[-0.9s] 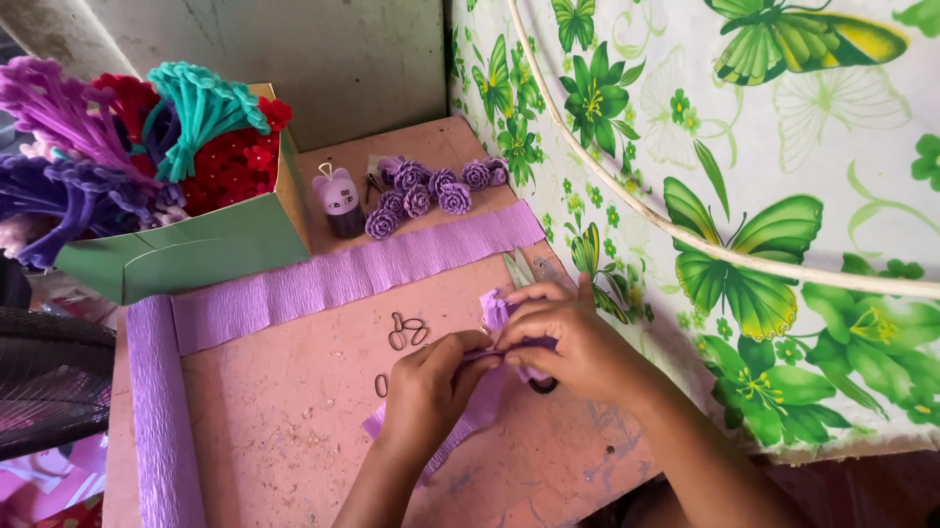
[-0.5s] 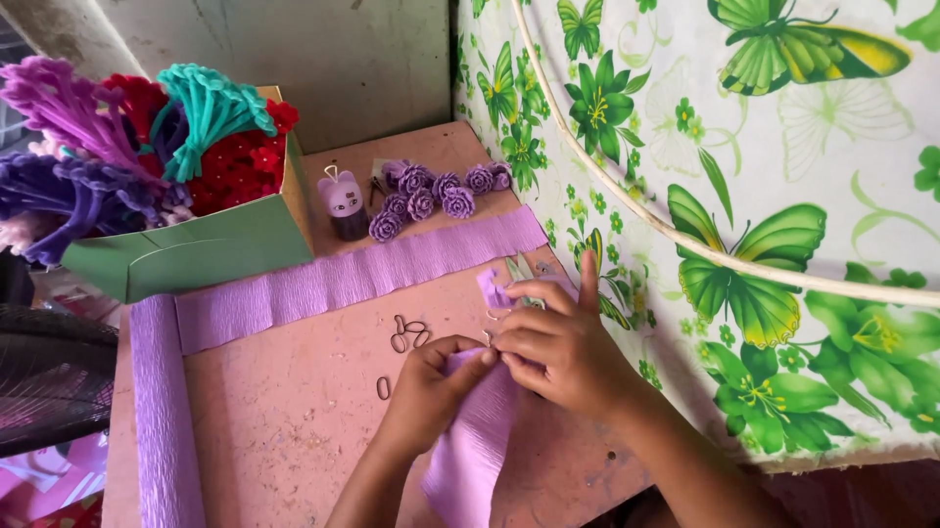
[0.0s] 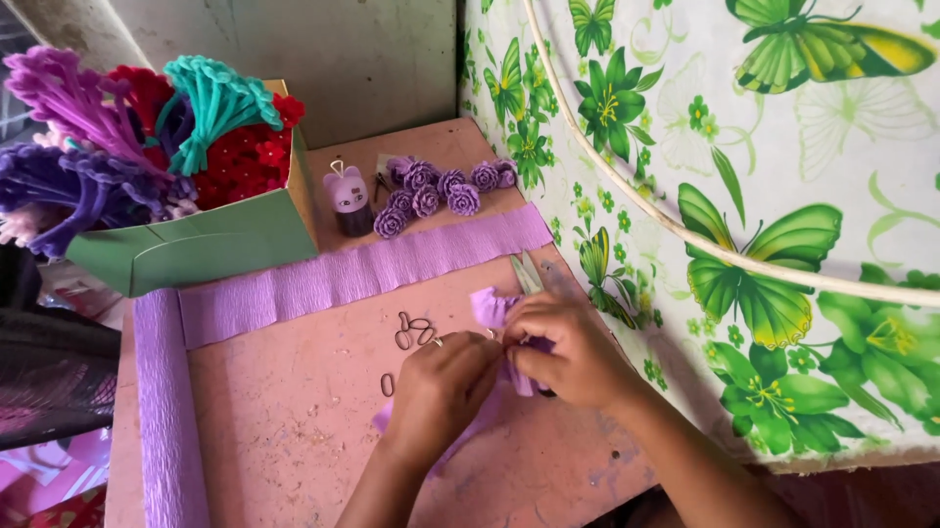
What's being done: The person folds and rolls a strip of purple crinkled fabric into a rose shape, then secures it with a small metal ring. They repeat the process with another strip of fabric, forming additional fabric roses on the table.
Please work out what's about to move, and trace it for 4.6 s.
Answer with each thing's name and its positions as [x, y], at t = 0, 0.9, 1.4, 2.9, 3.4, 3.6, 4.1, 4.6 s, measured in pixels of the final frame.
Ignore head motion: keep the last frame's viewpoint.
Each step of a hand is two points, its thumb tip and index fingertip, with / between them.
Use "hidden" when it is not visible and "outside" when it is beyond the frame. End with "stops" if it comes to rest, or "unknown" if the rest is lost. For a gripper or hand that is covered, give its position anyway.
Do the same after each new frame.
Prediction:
short purple crepe strip with twisted edge: [502, 374] [493, 380] [498, 377] [510, 343] [506, 361] [495, 367] [500, 365] [512, 363]
left hand: [496, 356]/[502, 351] [504, 359]/[501, 354] [501, 368]/[506, 357] [492, 352]/[498, 353] [498, 356]/[488, 338] [498, 357]/[488, 349] [490, 352]/[492, 350] [501, 350]/[495, 339]

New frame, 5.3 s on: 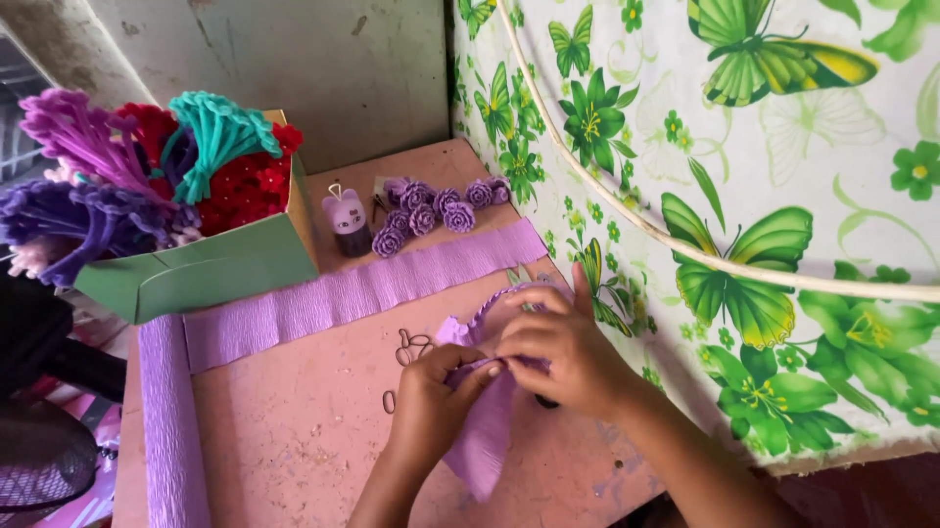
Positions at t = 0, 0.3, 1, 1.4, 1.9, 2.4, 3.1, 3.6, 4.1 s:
short purple crepe strip with twisted edge: [492, 384] [486, 392] [520, 387] [494, 390] [498, 392] [526, 391] [490, 385] [538, 395] [518, 383]
left hand: [500, 371]/[491, 364] [486, 366]/[490, 364] [499, 367]/[493, 362] [500, 369]/[497, 366] [498, 373]/[499, 364] [508, 370]/[502, 347] [487, 363]/[491, 360] [509, 381]/[513, 374] [500, 369]/[491, 361]
right hand: [502, 362]/[505, 363] [497, 369]/[497, 361] [512, 377]/[506, 365] [503, 362]/[505, 359] [503, 370]/[511, 371] [515, 380]/[509, 368] [497, 360]/[499, 354] [522, 375]/[518, 377] [513, 374]/[510, 371]

